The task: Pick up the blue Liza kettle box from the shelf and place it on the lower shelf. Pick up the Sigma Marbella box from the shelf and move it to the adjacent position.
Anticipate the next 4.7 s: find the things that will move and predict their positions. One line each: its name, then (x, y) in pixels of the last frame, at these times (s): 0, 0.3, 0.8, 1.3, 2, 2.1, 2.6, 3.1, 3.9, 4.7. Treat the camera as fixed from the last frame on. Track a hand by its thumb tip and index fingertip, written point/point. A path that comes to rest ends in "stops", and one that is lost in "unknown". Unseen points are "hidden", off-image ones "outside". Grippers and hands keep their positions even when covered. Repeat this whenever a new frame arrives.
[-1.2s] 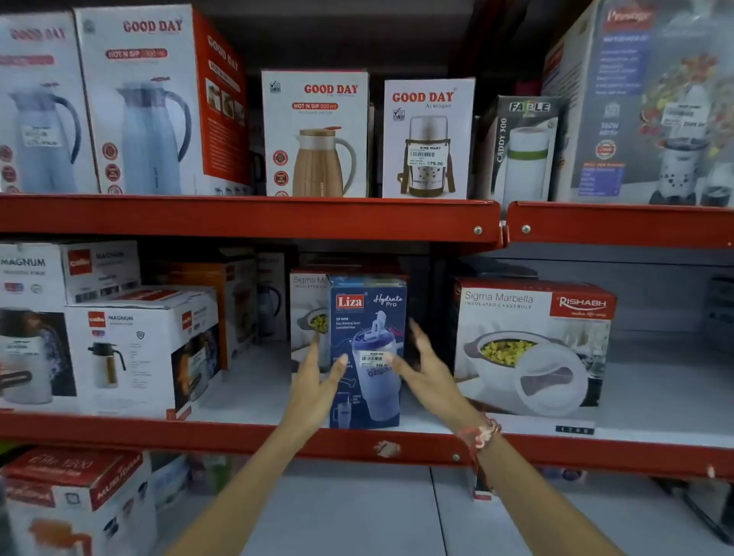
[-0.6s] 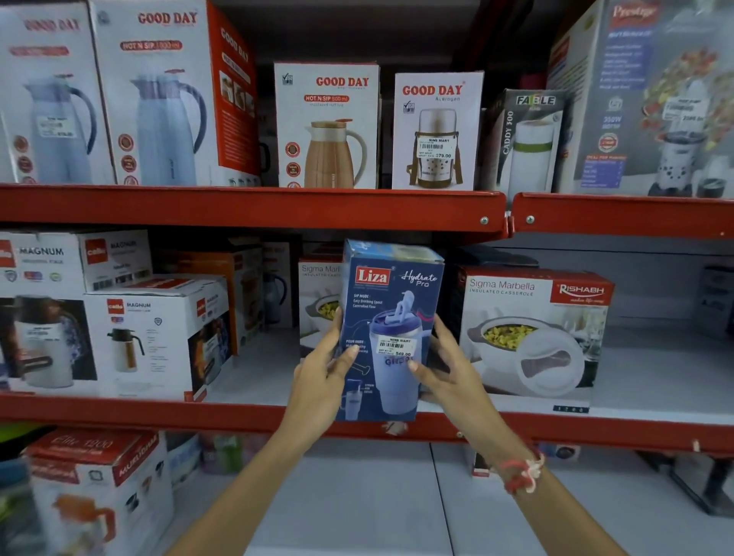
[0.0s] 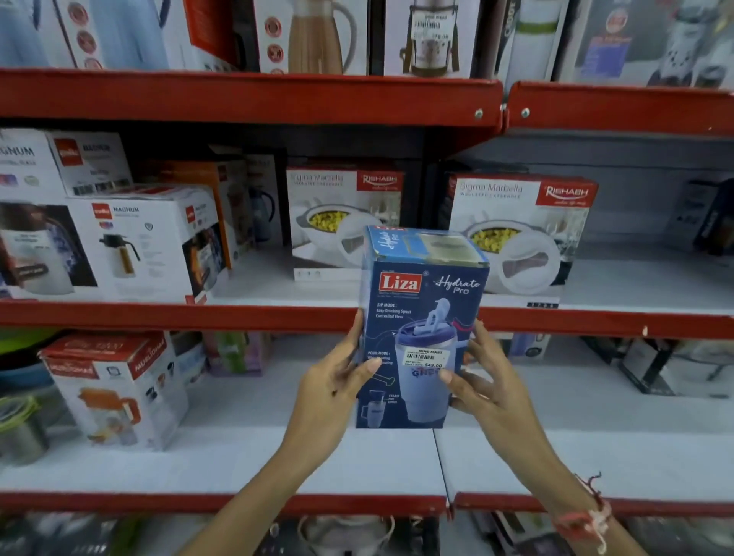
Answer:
blue Liza Hydrate Pro box: (417, 330) (417, 397) (414, 411) (417, 393) stops
Sigma Marbella casserole box: (516, 241) (516, 241) (516, 241) (516, 241) (516, 241) (516, 241) (510, 225) (479, 232) (369, 230) (342, 241)
left hand: (377, 365)/(364, 315) (382, 434)/(371, 390) (390, 438)/(380, 412) (384, 459)/(368, 418) (458, 241)/(425, 216) (462, 244)/(423, 217) (462, 236)/(433, 203) (392, 262)/(372, 202) (309, 244)/(296, 204) (293, 255)/(283, 225)
right hand: (443, 374)/(464, 316) (442, 437)/(457, 387) (433, 442)/(445, 409) (467, 438)/(448, 413) (551, 241)/(601, 224) (546, 244)/(592, 231) (555, 234)/(554, 217) (555, 258)/(549, 213) (420, 251)/(437, 219) (385, 256)/(405, 230)

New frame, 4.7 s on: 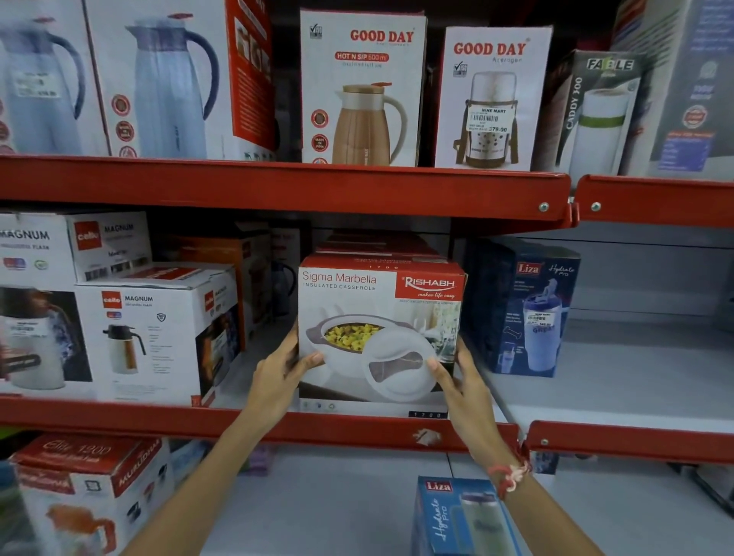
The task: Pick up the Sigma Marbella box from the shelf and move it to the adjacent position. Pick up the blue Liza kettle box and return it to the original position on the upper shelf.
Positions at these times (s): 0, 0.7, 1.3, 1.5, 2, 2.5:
blue Liza Hydrate Pro box: (464, 522) (464, 522) outside outside (560, 485) (589, 389)
left hand: (323, 355)/(311, 317) (355, 444)/(350, 414) outside/(427, 541) outside/(437, 548) (516, 493)/(489, 410) (544, 395)/(525, 321)
right hand: (429, 359)/(450, 326) (508, 482)/(503, 454) outside/(501, 555) outside (614, 492)/(607, 428) (654, 390)/(647, 333)

